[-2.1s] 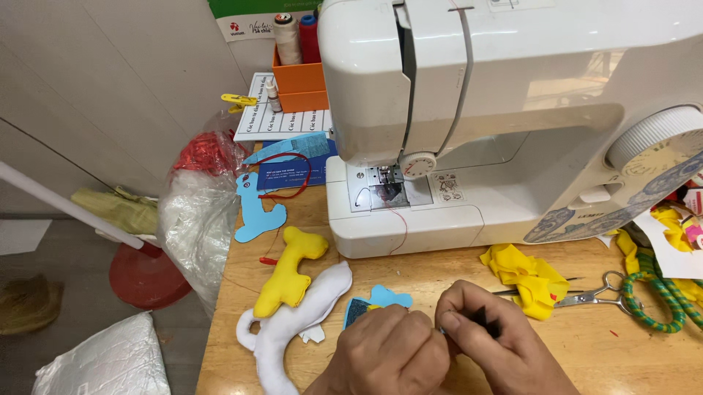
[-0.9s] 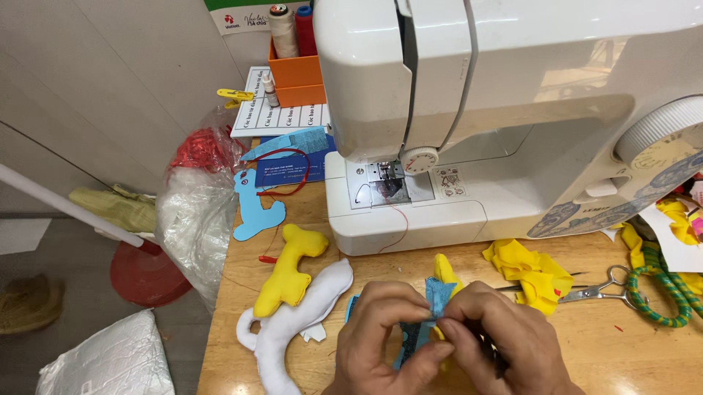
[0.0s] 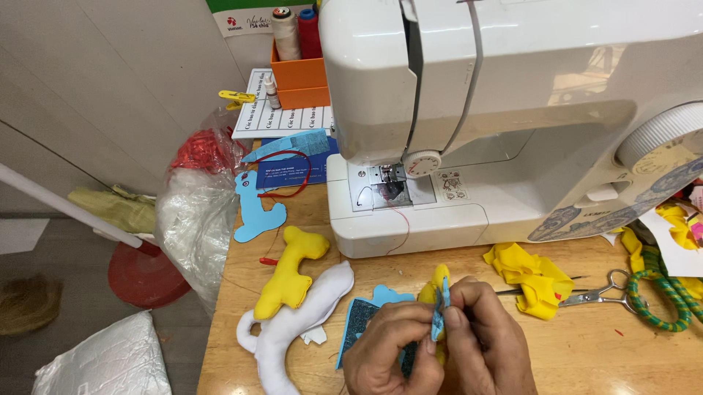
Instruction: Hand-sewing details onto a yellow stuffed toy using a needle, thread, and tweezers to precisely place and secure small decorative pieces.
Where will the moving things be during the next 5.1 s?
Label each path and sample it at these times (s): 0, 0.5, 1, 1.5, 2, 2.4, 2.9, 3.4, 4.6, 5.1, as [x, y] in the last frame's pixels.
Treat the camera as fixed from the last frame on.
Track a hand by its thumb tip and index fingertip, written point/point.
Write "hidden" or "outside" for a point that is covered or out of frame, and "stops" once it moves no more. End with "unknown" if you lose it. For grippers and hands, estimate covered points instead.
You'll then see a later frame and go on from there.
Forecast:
yellow stuffed animal toy with splayed limbs: [435, 302] [437, 308] [439, 331] [451, 341] [432, 357] [433, 361] [439, 359] [436, 364] [440, 378] [433, 377]
black thread snips: [480, 353] [475, 354] [496, 320] [576, 295] [519, 377] [492, 374] [487, 331] [485, 334] hidden hidden
long tapered blue paper scrap: [440, 307] [434, 306] [463, 289] [506, 267] [478, 266] stops
short narrow blue paper scrap: hidden hidden [425, 322] [417, 307] [426, 315] [426, 328] [437, 314] [432, 308] [445, 333] [443, 333]
left hand: [429, 332]/[431, 333] [418, 329]/[422, 330] [415, 331]/[415, 333] [396, 316]/[400, 312] [414, 323]/[414, 323] [420, 336]/[420, 340] [433, 336]/[427, 322] [424, 331]/[414, 338] [432, 353]/[427, 361] [432, 343]/[425, 353]
right hand: [449, 313]/[450, 323] [445, 321]/[443, 318] [468, 293]/[459, 294] [526, 268]/[533, 244] [440, 328]/[444, 323] [440, 328]/[435, 326] [448, 322]/[448, 327] [443, 329]/[446, 337] [470, 292]/[470, 298] [451, 327]/[456, 336]

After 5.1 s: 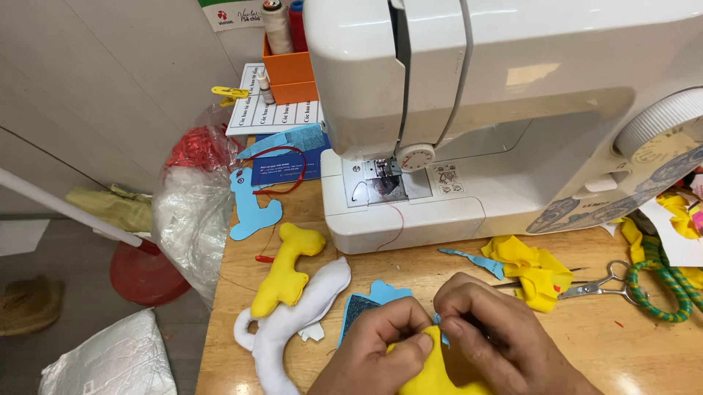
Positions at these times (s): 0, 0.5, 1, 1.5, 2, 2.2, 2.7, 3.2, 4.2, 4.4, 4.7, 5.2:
yellow stuffed animal toy with splayed limbs: [431, 373] [422, 364] [420, 363] [438, 364] [420, 352] [417, 352] [421, 354] [434, 349] [444, 363] [443, 370] [440, 369] [431, 370]
black thread snips: hidden [494, 328] [500, 326] [507, 323] [473, 390] [467, 387] [503, 346] [532, 313] [490, 310] [487, 312] [488, 306] [481, 319]
short narrow blue paper scrap: [440, 329] [430, 314] [425, 317] [428, 322] [405, 315] [406, 319] [424, 323] [417, 319] [421, 317] [425, 325] [422, 315] [479, 270]
left hand: [430, 340]/[422, 350] [418, 309]/[423, 316] [408, 301]/[416, 313] [418, 324]/[423, 319] [416, 321]/[417, 320] [419, 324]/[420, 325] [426, 328]/[430, 327] [415, 323]/[418, 320] [434, 328]/[429, 328] [432, 335]/[418, 340] [434, 337]/[424, 343] [424, 338]/[422, 323]
right hand: [448, 323]/[453, 333] [445, 354]/[453, 321] [438, 344]/[429, 341] [460, 319]/[456, 318] [428, 325]/[429, 321] [430, 327]/[430, 320] [444, 324]/[447, 332] [482, 300]/[483, 307] [443, 318]/[445, 327] [446, 318]/[452, 329] [452, 313]/[460, 327] [489, 291]/[518, 240]

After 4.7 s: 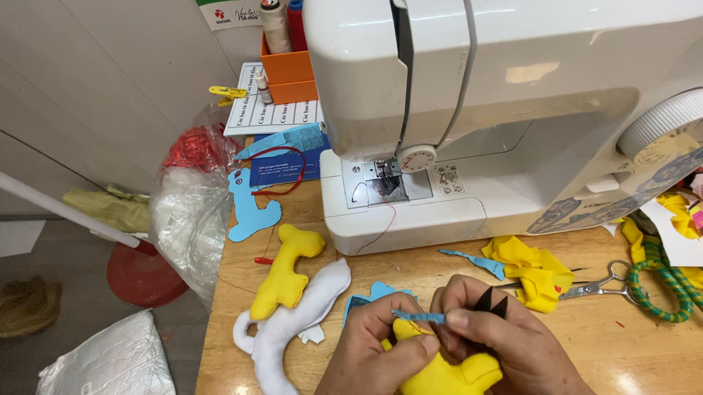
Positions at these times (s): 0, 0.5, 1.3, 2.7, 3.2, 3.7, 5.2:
yellow stuffed animal toy with splayed limbs: [442, 371] [432, 372] [443, 381] [425, 383] [416, 381] [414, 385] [414, 377]
black thread snips: [490, 307] [482, 321] [470, 343] [483, 321] [478, 347] [472, 379] hidden
short narrow blue paper scrap: [423, 317] [480, 270] [410, 264] stops
left hand: [435, 338]/[425, 344] [425, 339]/[423, 324] [433, 353]/[425, 329] [433, 344]/[432, 341] [429, 338]/[432, 335] [431, 345]/[433, 349] [419, 328]/[417, 332]
right hand: [453, 315]/[461, 328] [490, 292]/[519, 240] [458, 363]/[425, 321] [449, 316]/[455, 334] [455, 343]/[457, 327] [446, 333]/[443, 336] [467, 316]/[440, 308]

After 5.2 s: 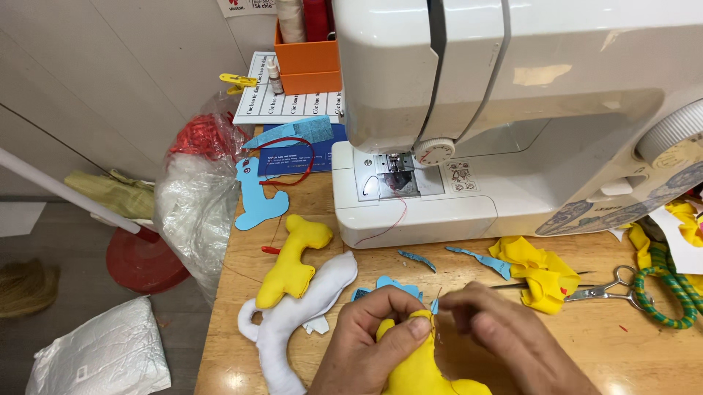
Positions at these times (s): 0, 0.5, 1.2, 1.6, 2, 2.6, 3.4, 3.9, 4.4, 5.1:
yellow stuffed animal toy with splayed limbs: [421, 371] [425, 376] [425, 375] [425, 373] [428, 376] [439, 375] [434, 374] [433, 367] [433, 342] [444, 327]
black thread snips: hidden [475, 332] [470, 329] [509, 331] [486, 363] [506, 311] [517, 293] [609, 270] [559, 291] [507, 313]
left hand: [427, 323]/[424, 328] [434, 333]/[432, 338] [434, 328]/[432, 335] [435, 328]/[431, 334] [433, 334]/[430, 336] [443, 334]/[441, 338] [435, 328]/[432, 330] [426, 316]/[423, 309] [402, 291]/[394, 288] [425, 342]/[400, 262]
right hand: [474, 313]/[446, 305] [452, 340]/[432, 306] [453, 333]/[440, 312] [467, 330]/[464, 304] [450, 334]/[446, 321] [463, 322]/[464, 327] [478, 292]/[483, 315] [578, 267]/[575, 305] [602, 381]/[570, 350] [463, 346]/[446, 290]

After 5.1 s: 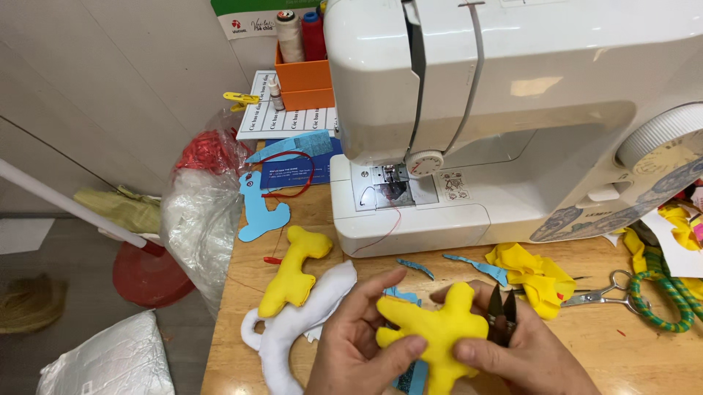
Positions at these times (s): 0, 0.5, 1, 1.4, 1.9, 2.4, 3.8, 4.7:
yellow stuffed animal toy with splayed limbs: [439, 329] [441, 320] [440, 345] [434, 310] [416, 307] stops
yellow stuffed long-necked dog toy: [291, 271] [291, 271] [291, 271] [291, 271] [323, 282] [428, 316] [457, 333] [448, 311]
black thread snips: [501, 315] [508, 310] [509, 317] [489, 291] [514, 330] [511, 288] [528, 286] [493, 303]
left hand: [419, 343]/[395, 267] [427, 341]/[411, 282] [421, 365]/[419, 306] [289, 268]/[252, 239] [327, 305]/[313, 274] [389, 334]/[389, 331] [397, 327]/[408, 329] [389, 333]/[396, 328]
right hand: [458, 348]/[442, 295] [457, 326]/[465, 294] [459, 337]/[467, 313] [450, 318]/[463, 254] [457, 324]/[439, 303] [465, 301]/[448, 260] [473, 306]/[460, 266] [451, 320]/[434, 288]

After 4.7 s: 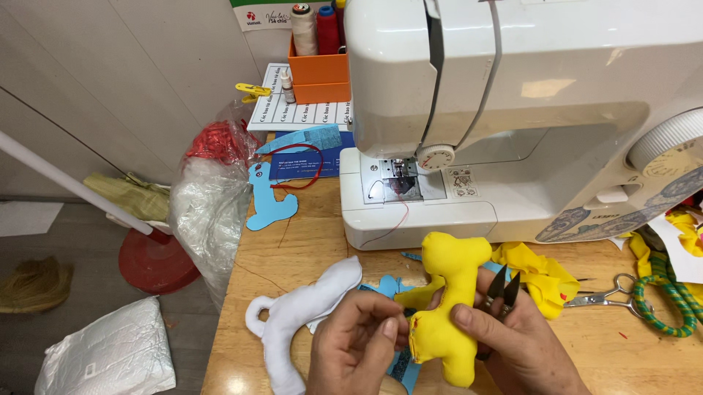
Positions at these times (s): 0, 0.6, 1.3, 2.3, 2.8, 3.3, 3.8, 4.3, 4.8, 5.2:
yellow stuffed long-necked dog toy: [455, 304] [456, 303] [462, 304] [440, 360] [442, 356] [423, 330] [436, 360] [425, 341] [433, 301] [431, 315]
black thread snips: [499, 298] [499, 295] [501, 286] [524, 328] [531, 346] [535, 352] [537, 300] [510, 304] [488, 326] [487, 308]
left hand: [395, 323]/[402, 318] [418, 341]/[417, 335] [421, 340]/[427, 297] [435, 342]/[426, 331] [425, 344]/[432, 337] [433, 341]/[438, 363] [439, 343]/[413, 340] [383, 314]/[384, 285] [417, 327]/[396, 325] [409, 320]/[383, 269]
right hand: [457, 313]/[440, 282] [459, 311]/[439, 282] [478, 291]/[451, 281] [457, 341]/[469, 334] [468, 346]/[460, 337] [464, 380]/[468, 364] [489, 320]/[487, 319] [462, 308]/[461, 309] [438, 332]/[437, 313] [445, 332]/[436, 310]

